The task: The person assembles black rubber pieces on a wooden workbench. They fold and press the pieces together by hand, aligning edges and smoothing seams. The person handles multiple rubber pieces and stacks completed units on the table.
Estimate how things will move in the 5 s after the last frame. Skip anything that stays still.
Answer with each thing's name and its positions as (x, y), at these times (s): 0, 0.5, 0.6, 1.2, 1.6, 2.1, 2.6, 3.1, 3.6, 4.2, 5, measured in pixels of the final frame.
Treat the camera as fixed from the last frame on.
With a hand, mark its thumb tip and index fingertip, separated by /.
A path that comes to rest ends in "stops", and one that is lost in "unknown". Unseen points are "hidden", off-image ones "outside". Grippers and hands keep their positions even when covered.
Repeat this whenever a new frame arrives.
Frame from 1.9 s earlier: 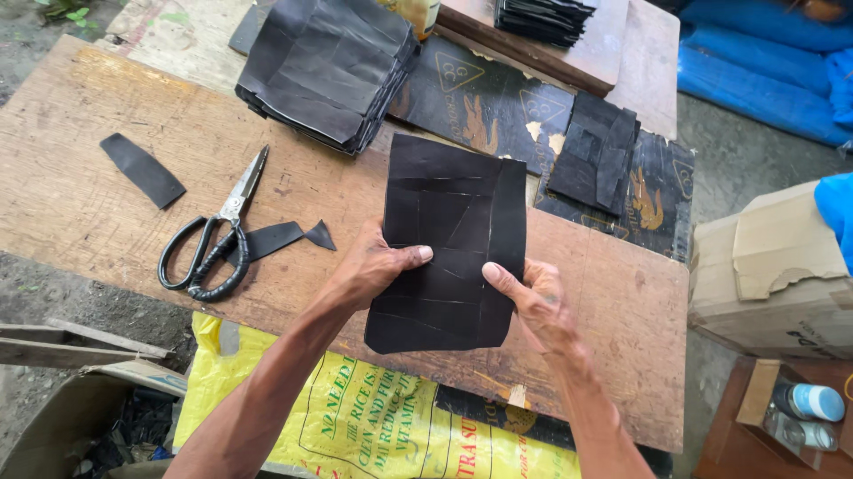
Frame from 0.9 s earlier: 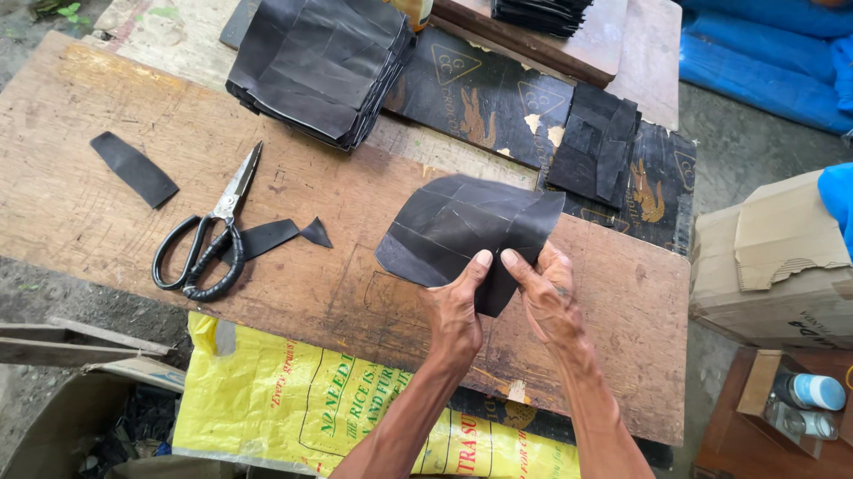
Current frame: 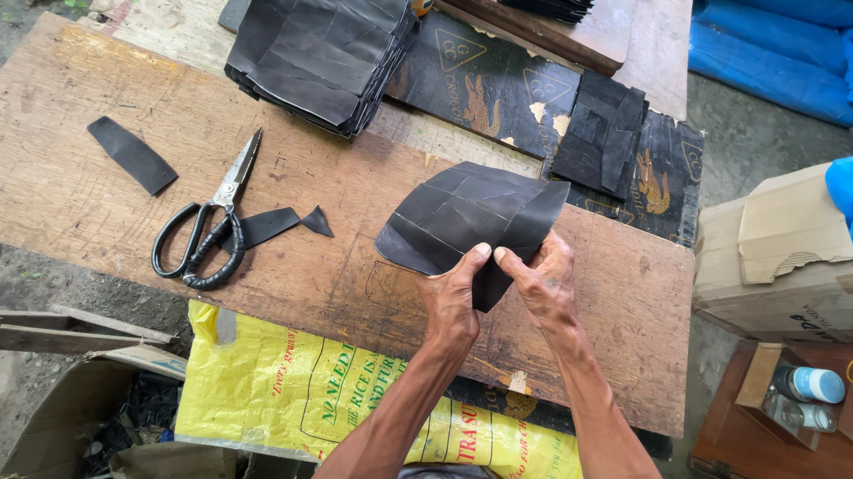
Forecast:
black patchwork rubber sheet: (472, 226) (474, 218) (471, 234) (476, 217) (464, 227) (435, 228) (432, 222) (434, 223) (431, 217) (425, 225) (414, 269)
left hand: (484, 250)/(462, 230) (484, 252)/(467, 236) (483, 252)/(466, 237) (488, 259)/(468, 243) (475, 255)/(459, 241) (456, 272)/(448, 265) (446, 275)/(455, 256) (445, 274)/(459, 252) (448, 276)/(452, 252) (455, 277)/(448, 233) (336, 224)/(321, 210)
right hand: (500, 252)/(505, 230) (501, 256)/(506, 225) (508, 250)/(508, 224) (498, 248)/(512, 222) (493, 259)/(502, 225) (467, 256)/(482, 214) (477, 241)/(491, 203) (466, 248)/(487, 202) (470, 261)/(494, 203) (473, 205)/(484, 184) (466, 261)/(470, 244)

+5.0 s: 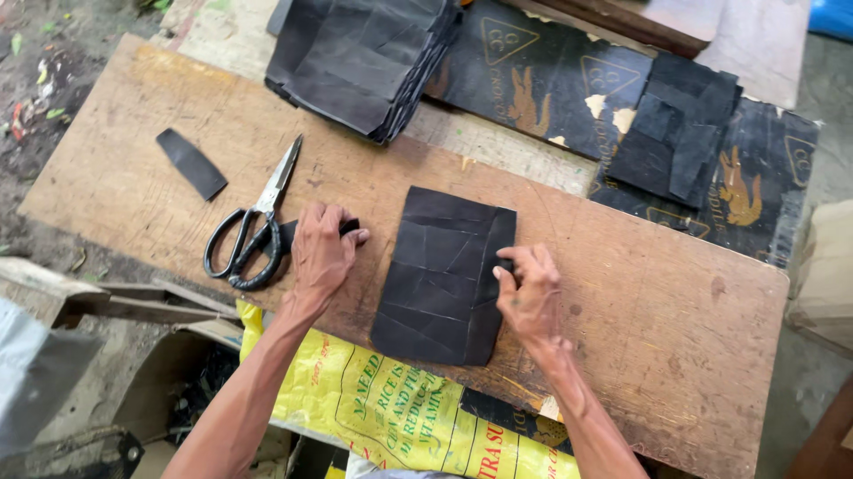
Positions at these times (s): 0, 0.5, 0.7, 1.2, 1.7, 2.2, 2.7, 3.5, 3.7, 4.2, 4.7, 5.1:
small triangular rubber scrap: (350, 228) hidden hidden hidden hidden hidden (374, 258) hidden hidden hidden (382, 234) hidden
left hand: (364, 231)/(348, 218) (489, 242)/(480, 243) (480, 274)/(464, 280) (483, 248)/(468, 257) (486, 245)/(470, 251) (404, 267)/(394, 274) (371, 254)/(368, 266) (424, 243)/(412, 250) (424, 241)/(413, 250) (425, 242)/(414, 252) (384, 216)/(373, 228) (415, 222)/(403, 225)
right hand: (499, 273)/(504, 255) (502, 263)/(508, 259) (504, 259)/(508, 258) (501, 263)/(505, 259) (498, 263)/(502, 260) (502, 264)/(505, 248) (388, 403)/(376, 396) (441, 250)/(439, 243) (442, 251)/(441, 244) (444, 255)/(441, 246) (476, 257)/(468, 246) (490, 308)/(511, 266)

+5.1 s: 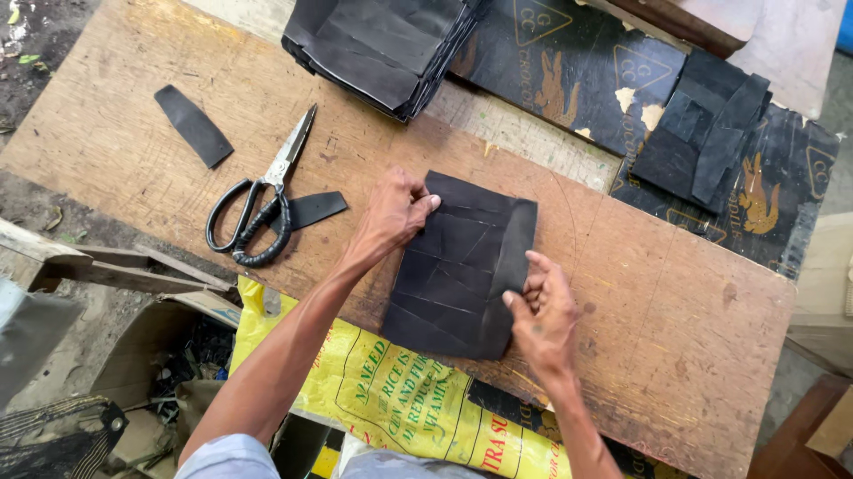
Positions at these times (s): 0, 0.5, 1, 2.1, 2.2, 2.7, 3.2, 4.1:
black patchwork rubber sheet: (460, 266) (476, 253) (468, 262) (511, 249) (512, 241) (514, 251) stops
left hand: (436, 199)/(422, 202) (452, 247)/(436, 243) (486, 203)/(474, 208) (459, 198)/(445, 211) (459, 207)/(445, 217) (430, 276)/(420, 274) (434, 240)/(420, 253) (567, 251)/(552, 252)
right hand: (507, 292)/(531, 251) (528, 250)/(546, 218) (514, 252)/(513, 230) (482, 230)/(479, 202) (484, 233)/(481, 203) (476, 233)/(479, 199) (584, 301)/(577, 290) (577, 290)/(582, 288)

